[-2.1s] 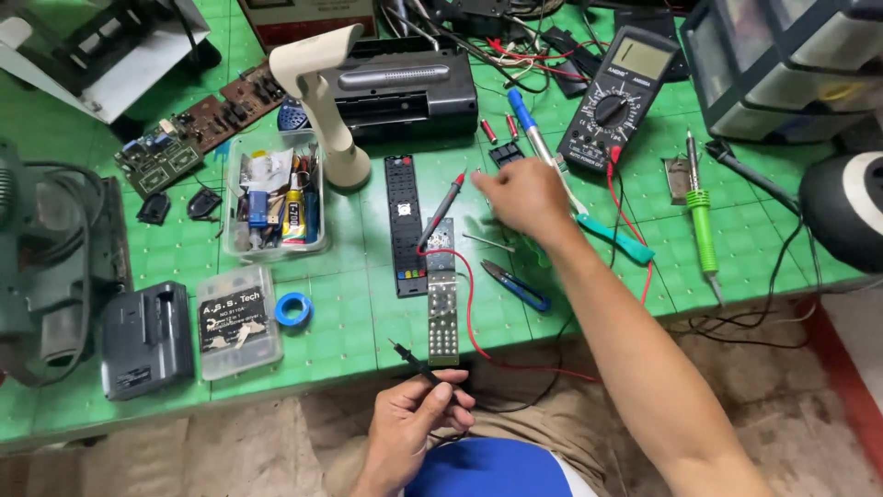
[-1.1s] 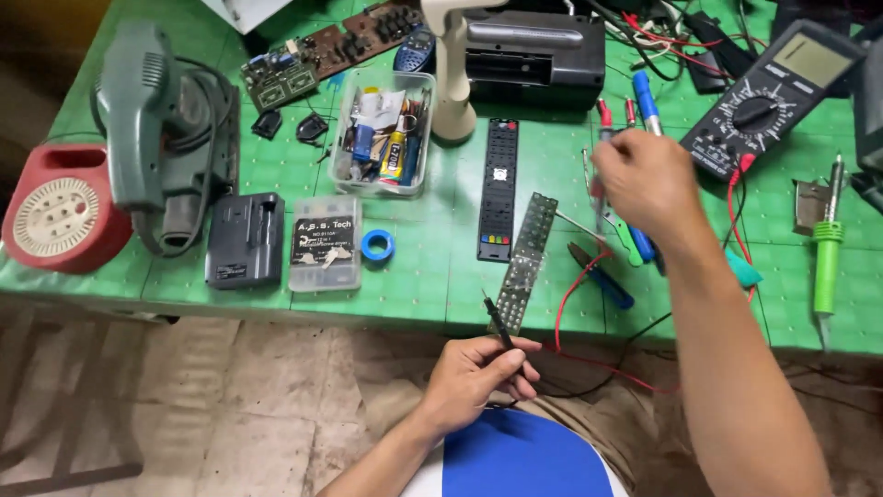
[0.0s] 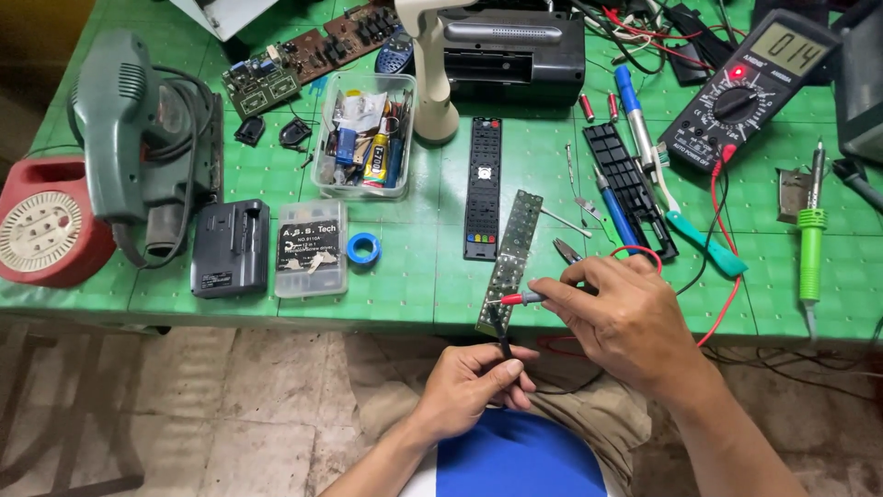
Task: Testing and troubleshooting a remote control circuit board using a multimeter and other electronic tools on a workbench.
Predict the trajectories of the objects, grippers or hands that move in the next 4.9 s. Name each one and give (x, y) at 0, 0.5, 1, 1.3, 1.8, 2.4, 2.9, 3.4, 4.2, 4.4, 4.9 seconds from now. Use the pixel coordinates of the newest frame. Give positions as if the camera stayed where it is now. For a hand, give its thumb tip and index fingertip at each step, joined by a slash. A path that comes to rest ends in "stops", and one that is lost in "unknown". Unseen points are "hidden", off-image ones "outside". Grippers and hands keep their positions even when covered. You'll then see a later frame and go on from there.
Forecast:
red multimeter probe: (541, 295) (586, 210) (560, 125) (555, 136) (530, 160) stops
black multimeter probe: (504, 342) (491, 340) (459, 338) (446, 337) (462, 334) (492, 304) (492, 247) (486, 239) (469, 230) (470, 227) (472, 220)
left hand: (519, 361)/(533, 358) (509, 364)/(526, 357) (477, 364)/(496, 354) (464, 362)/(484, 349) (481, 358)/(499, 347) (518, 331)/(534, 322) (519, 268)/(536, 259) (510, 253)/(528, 247) (500, 240)/(518, 240) stops
right hand: (550, 297)/(534, 286) (588, 214)/(596, 211) (556, 123)/(574, 123) (541, 138)/(574, 129) (562, 146)/(590, 129) (575, 371)/(572, 354) (545, 325)/(551, 305) (542, 304)/(543, 292) (534, 283)/(535, 274) (538, 277)/(540, 267) (542, 263)/(545, 252)

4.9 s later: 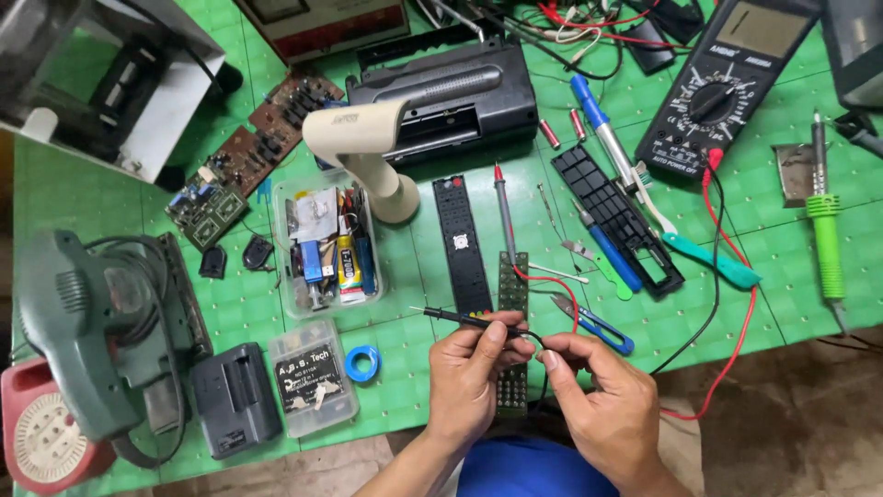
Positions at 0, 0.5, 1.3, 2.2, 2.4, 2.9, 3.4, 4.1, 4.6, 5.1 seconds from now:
black multimeter probe: (466, 319) (474, 318) (482, 312) (494, 305) (499, 301) (510, 304) (517, 347) hidden hidden hidden
left hand: (502, 327)/(520, 321) (511, 325)/(529, 318) (526, 309)/(539, 297) (533, 309)/(548, 335) (540, 302)/(553, 289) (551, 307)/(554, 344) (511, 373)/(519, 346) (510, 332)/(519, 330) (507, 357)/(547, 331) (515, 360)/(553, 341)
right hand: (550, 356)/(550, 341) (558, 354)/(559, 339) (574, 327)/(570, 310) (561, 317)/(559, 307) (562, 311)/(562, 295) (566, 313)/(559, 301) (541, 354)/(536, 345) (557, 336)/(535, 322) (561, 342)/(552, 309) (564, 350)/(551, 321)

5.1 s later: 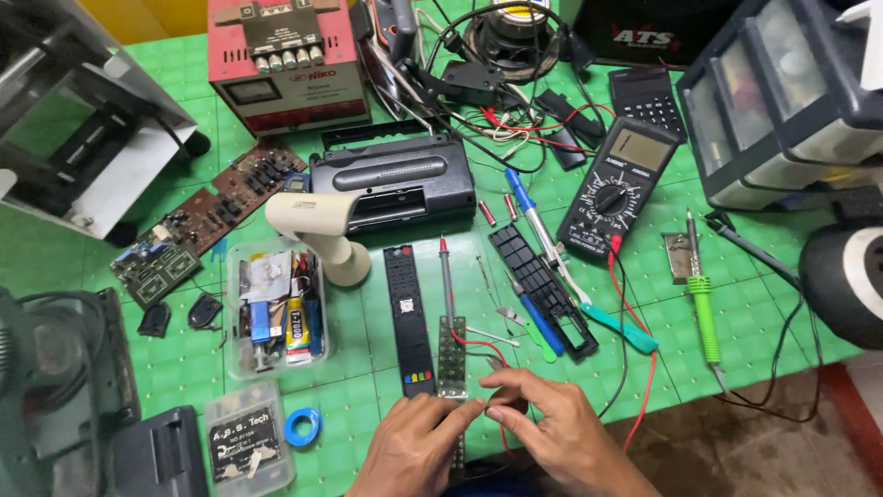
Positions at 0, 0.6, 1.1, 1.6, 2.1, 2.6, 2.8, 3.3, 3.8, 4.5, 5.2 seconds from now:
red multimeter probe: (447, 279) (447, 279) (447, 279) (447, 279) (447, 279) (465, 267) (459, 271) stops
left hand: (450, 421)/(483, 403) (467, 420)/(465, 420) (462, 430)/(463, 429) (431, 472)/(436, 470) (435, 476)/(434, 478) (428, 470)/(430, 476) (424, 462)/(426, 467) (435, 445)/(440, 437) (445, 453)/(452, 436) (443, 446)/(452, 436) (451, 447)/(454, 442)
right hand: (494, 410)/(483, 384) (486, 418)/(475, 393) (484, 434)/(474, 404) (490, 406)/(493, 381) (481, 347)/(488, 335) (525, 316)/(529, 314) (515, 330)/(524, 303) (453, 447)/(453, 441) (464, 446)/(465, 445) stops

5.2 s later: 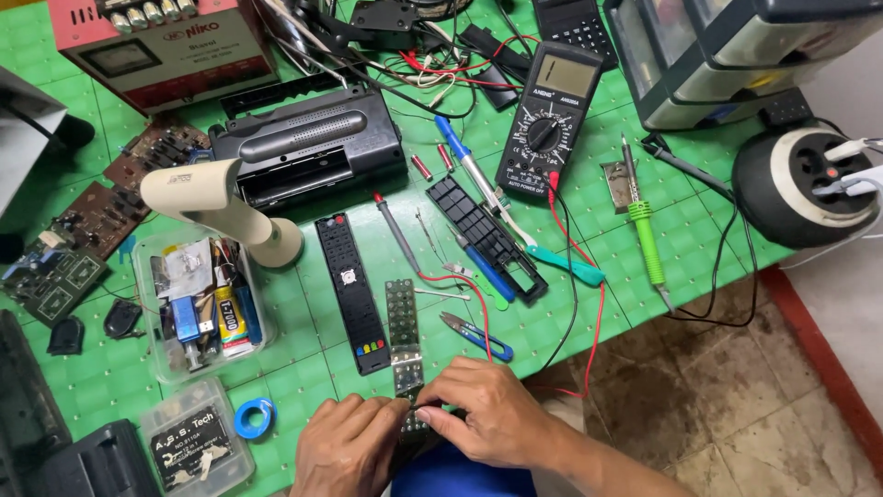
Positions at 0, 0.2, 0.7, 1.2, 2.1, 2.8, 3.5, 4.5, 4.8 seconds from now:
left hand: (400, 412)/(405, 406) (404, 414)/(406, 409) (399, 418)/(411, 388) (391, 403)/(411, 390) (408, 396)/(403, 399) (404, 400)/(403, 405) stops
right hand: (417, 412)/(419, 406) (417, 410)/(421, 406) (419, 404)/(421, 403) (416, 398)/(421, 396) (412, 395)/(417, 393) (532, 171)/(550, 175) (535, 137)/(556, 137) (531, 140)/(547, 136) (532, 141)/(547, 135)

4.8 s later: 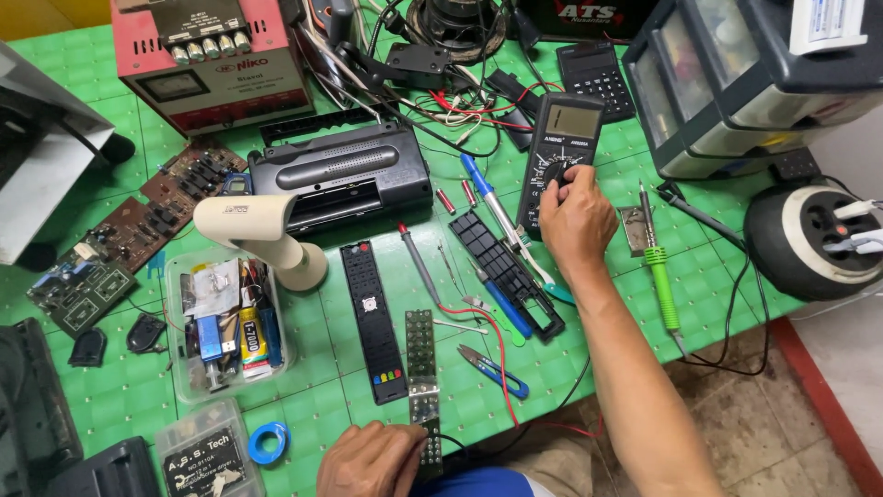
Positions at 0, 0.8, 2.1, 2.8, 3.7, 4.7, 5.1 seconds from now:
left hand: (423, 434)/(419, 441) (422, 432)/(420, 442) (413, 432)/(414, 442) (419, 444)/(410, 457) (402, 465)/(406, 463) (402, 429)/(419, 420) (406, 429)/(421, 407)
right hand: (554, 185)/(569, 180) (555, 186)/(565, 178) (542, 186)/(627, 133) (430, 460)/(424, 426) (442, 449)/(441, 447) (453, 418)/(451, 411) (457, 414)/(456, 408)

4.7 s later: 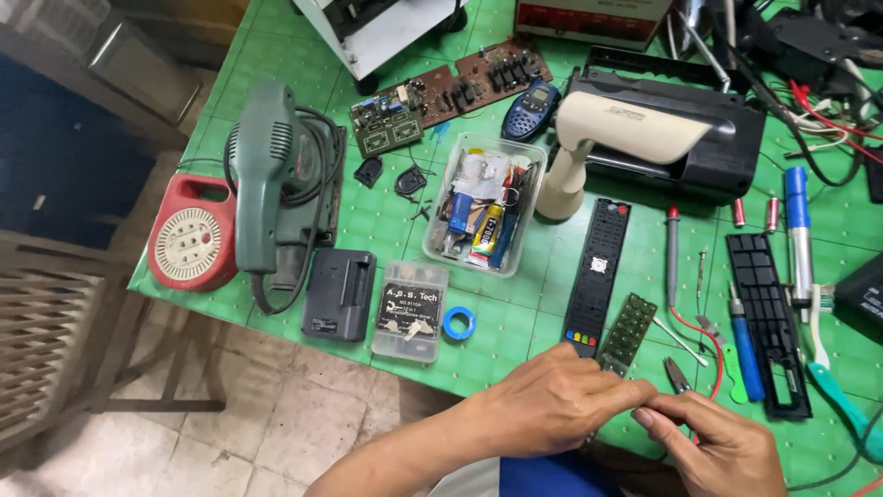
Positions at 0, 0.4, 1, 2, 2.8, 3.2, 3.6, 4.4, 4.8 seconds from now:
black multimeter probe: hidden hidden (618, 392) (638, 383) stops
black battery charger: (338, 294) (338, 294) (338, 294) (338, 294) (362, 283) (361, 258) stops
small white packet: (481, 175) (481, 175) (481, 175) (481, 175) (481, 175) (481, 175) (481, 175) (483, 157) (481, 152)
left hand: (619, 395)/(643, 398) (616, 396)/(649, 388) (490, 358)/(463, 340) (401, 334)/(360, 323) (382, 321)/(350, 300) (371, 305)/(355, 292) (483, 225)/(462, 202) (465, 166)/(477, 177) (459, 163)/(474, 171)
right hand: (643, 416)/(642, 408) (641, 414)/(641, 408) (664, 401)/(663, 390) (679, 398)/(672, 389) (687, 395)/(682, 384) (684, 392)/(678, 378) (689, 393)/(682, 379) stops

